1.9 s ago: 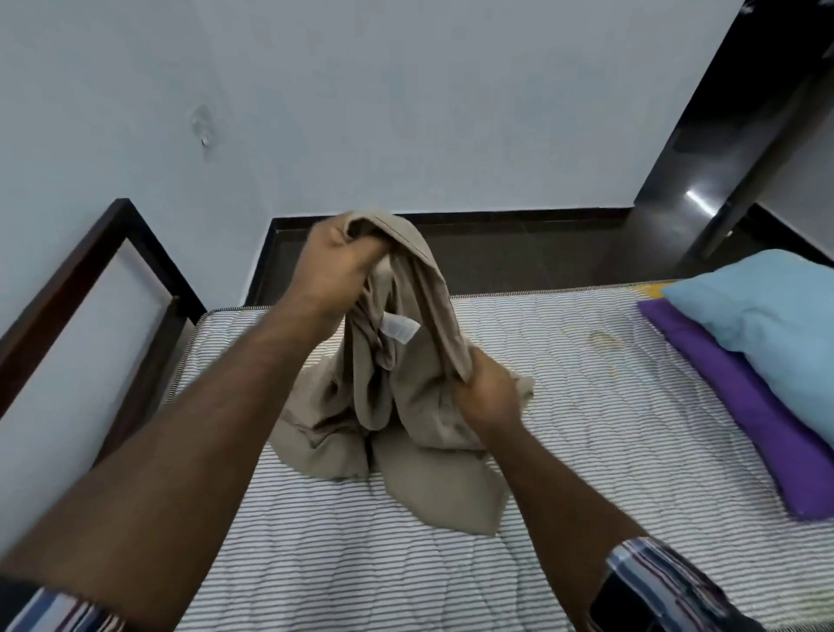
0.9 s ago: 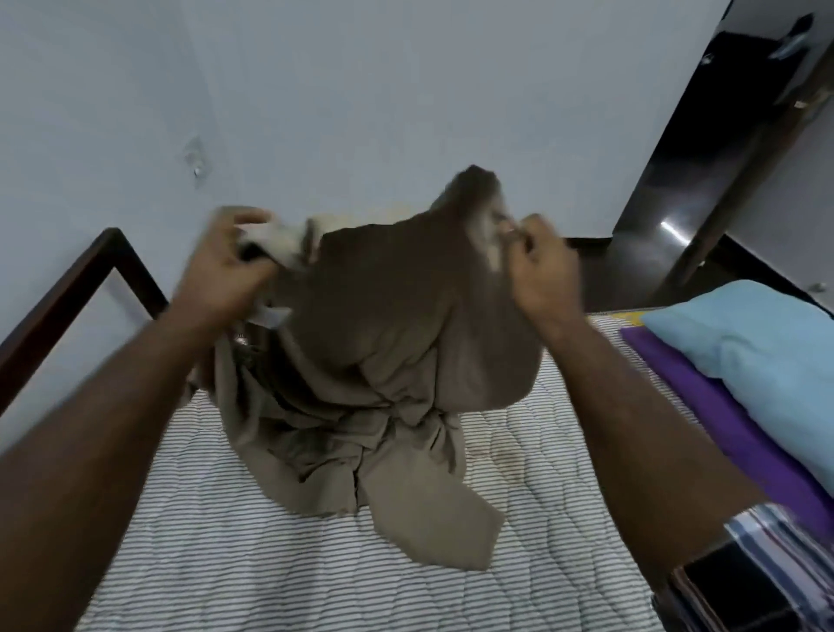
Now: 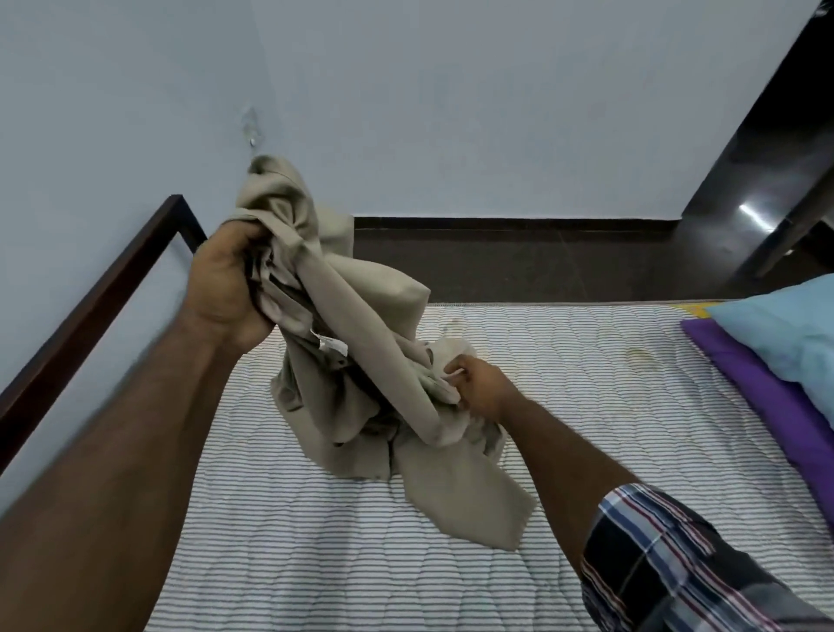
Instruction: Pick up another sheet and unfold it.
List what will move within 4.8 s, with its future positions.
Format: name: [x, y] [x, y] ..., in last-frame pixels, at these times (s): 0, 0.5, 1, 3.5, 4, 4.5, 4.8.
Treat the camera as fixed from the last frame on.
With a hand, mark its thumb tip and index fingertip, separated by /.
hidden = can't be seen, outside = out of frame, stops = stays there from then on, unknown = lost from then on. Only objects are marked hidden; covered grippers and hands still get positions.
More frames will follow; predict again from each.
beige bed sheet: [365, 365] [340, 379] [384, 322] hidden [471, 462] [481, 538] [469, 584]
left hand: [279, 221]/[299, 219] [196, 249]/[208, 257] [238, 207]/[242, 221] unknown
right hand: [457, 381]/[447, 374] [473, 344]/[474, 349] [513, 256]/[522, 265] unknown

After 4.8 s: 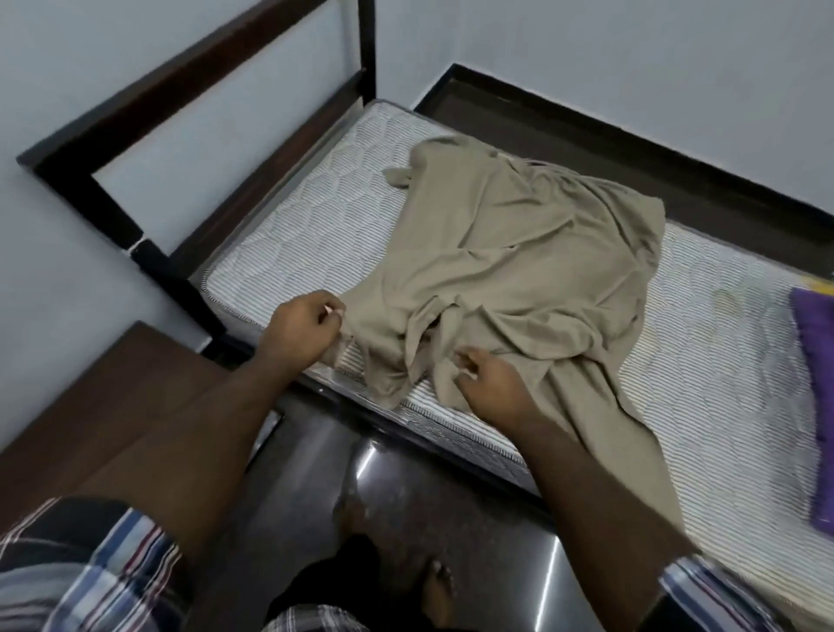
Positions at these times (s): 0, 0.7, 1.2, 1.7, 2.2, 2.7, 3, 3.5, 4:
beige bed sheet: [521, 287] [358, 203] [316, 222] [365, 213] [341, 228] [346, 206] [305, 207] [319, 239] [349, 245]
left hand: [337, 315]/[342, 313] [150, 215]/[150, 218] [117, 153]/[106, 142] [0, 161]/[22, 150] outside outside outside outside outside
right hand: [457, 377]/[457, 352] [206, 252]/[204, 247] [179, 153]/[162, 146] [104, 84]/[93, 80] [148, 195]/[140, 175] [149, 57]/[176, 73] [69, 19]/outside [67, 67]/[84, 76] [186, 111]/[215, 108]

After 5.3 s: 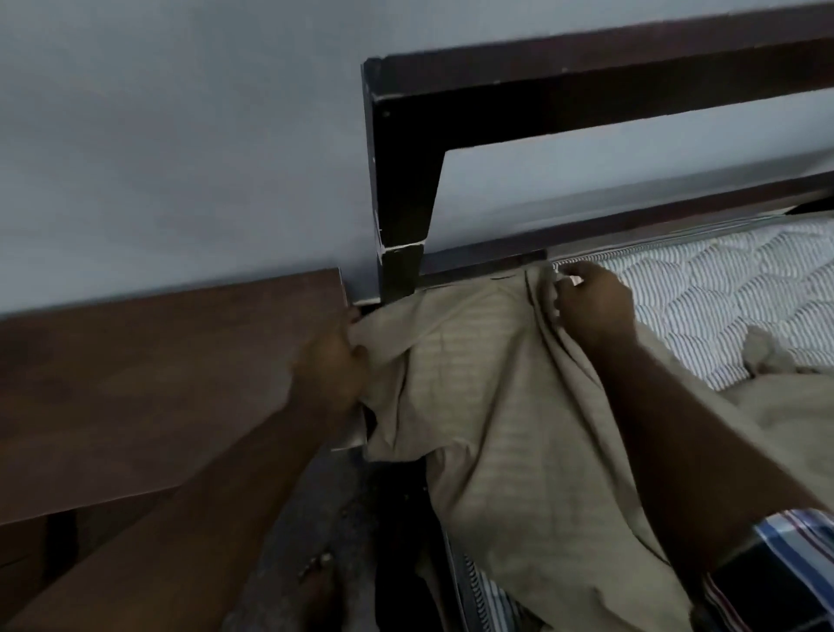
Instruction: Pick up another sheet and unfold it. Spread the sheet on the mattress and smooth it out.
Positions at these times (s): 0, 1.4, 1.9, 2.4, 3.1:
beige bed sheet: [547, 469] hidden [586, 462] [582, 513] [646, 629]

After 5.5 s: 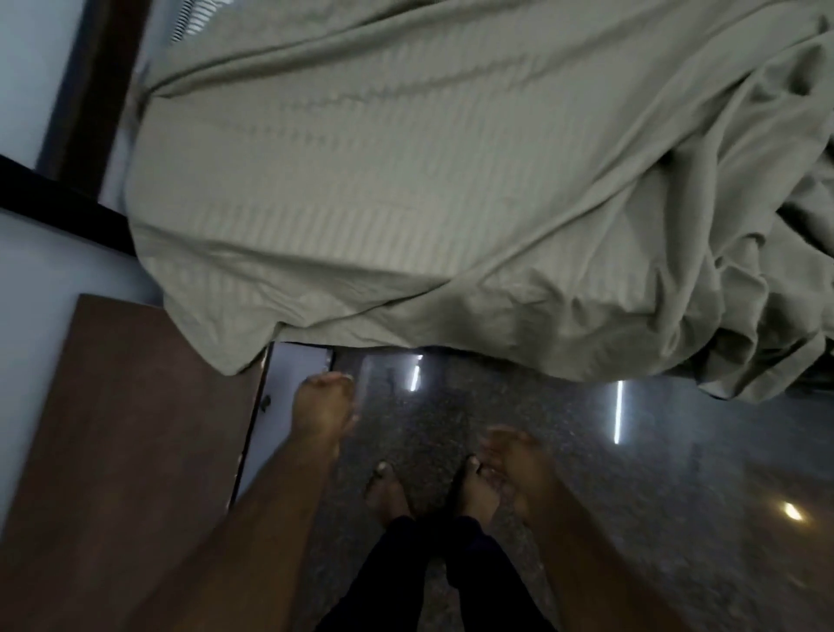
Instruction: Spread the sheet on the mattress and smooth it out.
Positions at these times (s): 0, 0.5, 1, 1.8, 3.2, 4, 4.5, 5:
beige bed sheet: [521, 169] [406, 177] [363, 180] [367, 188] [414, 160] [412, 159] [406, 153] [410, 146]
left hand: [346, 383]/[351, 377] [232, 314]/[236, 305] [200, 285]/[188, 290] [221, 299]/[219, 313] unknown
right hand: [491, 445]/[489, 439] [355, 286]/[354, 307] [309, 299]/[305, 307] [308, 323]/[316, 312] [363, 354]/[361, 360] [333, 296]/[325, 286] [302, 282]/[310, 269] [289, 286]/[298, 279]

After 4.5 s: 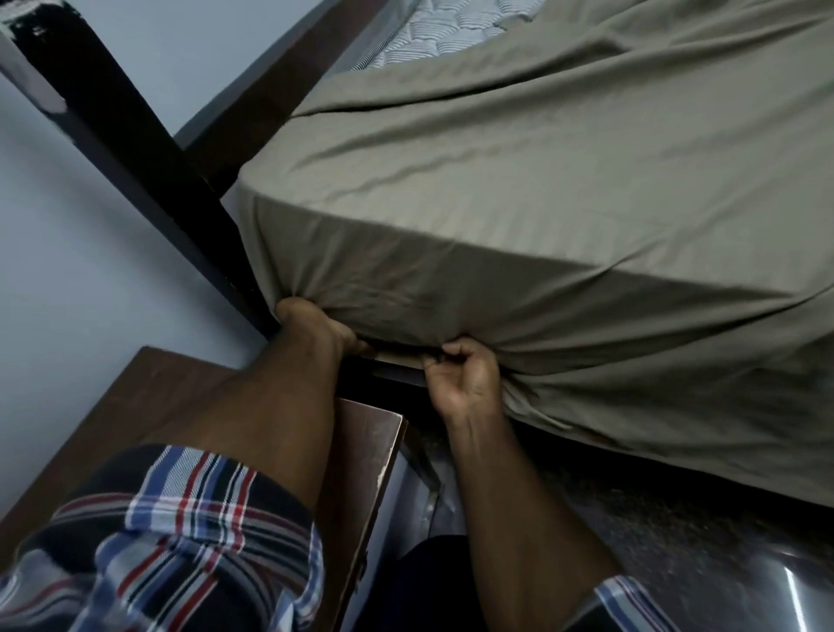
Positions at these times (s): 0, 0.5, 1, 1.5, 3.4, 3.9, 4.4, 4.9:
beige bed sheet: [573, 208] [580, 197] [569, 207] [550, 208] hidden [663, 192] [756, 174] hidden
left hand: [293, 295]/[333, 297] [297, 302]/[334, 294] [314, 302]/[338, 336] [297, 360]/[296, 346] unknown
right hand: [440, 349]/[451, 330] [416, 355]/[434, 343] [404, 398]/[399, 375] [366, 394]/[356, 363] [420, 387]/[410, 384] [438, 363]/[449, 356] [496, 398]/[485, 382] unknown

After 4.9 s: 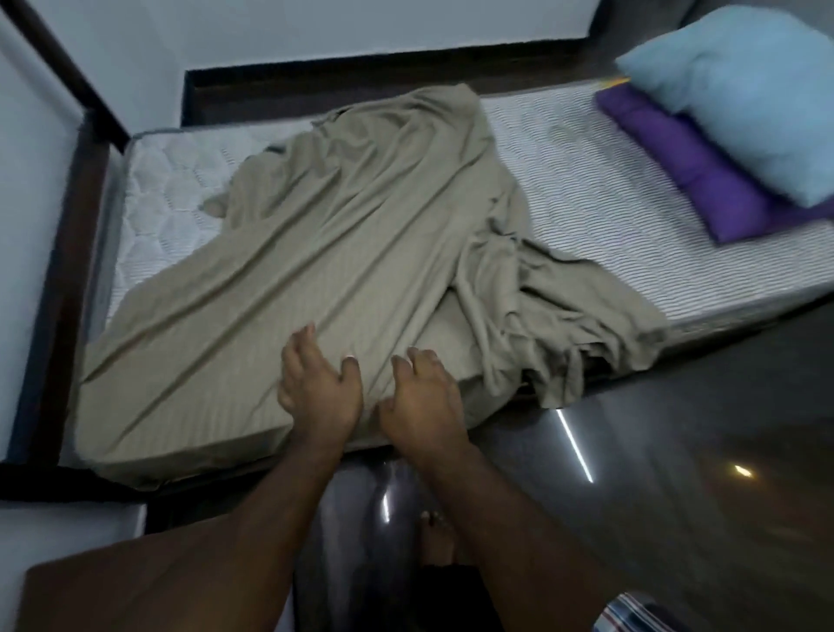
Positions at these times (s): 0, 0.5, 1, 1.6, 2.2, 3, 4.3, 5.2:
beige bed sheet: [371, 267] [436, 203] [461, 198] [601, 169] outside outside [719, 129] [710, 187]
light blue pillow: [756, 91] [756, 91] [756, 91] [756, 91] [756, 91] [756, 91] outside [654, 109]
left hand: [345, 358]/[306, 330] [606, 275]/[571, 251] [588, 256]/[567, 264] [705, 223]/[685, 226] outside outside [804, 103]/[775, 114] [789, 159]/[743, 167]
right hand: [389, 407]/[398, 367] [641, 316]/[643, 307] [638, 291]/[642, 285] [729, 244]/[733, 248] outside outside outside [793, 125]/[801, 128]

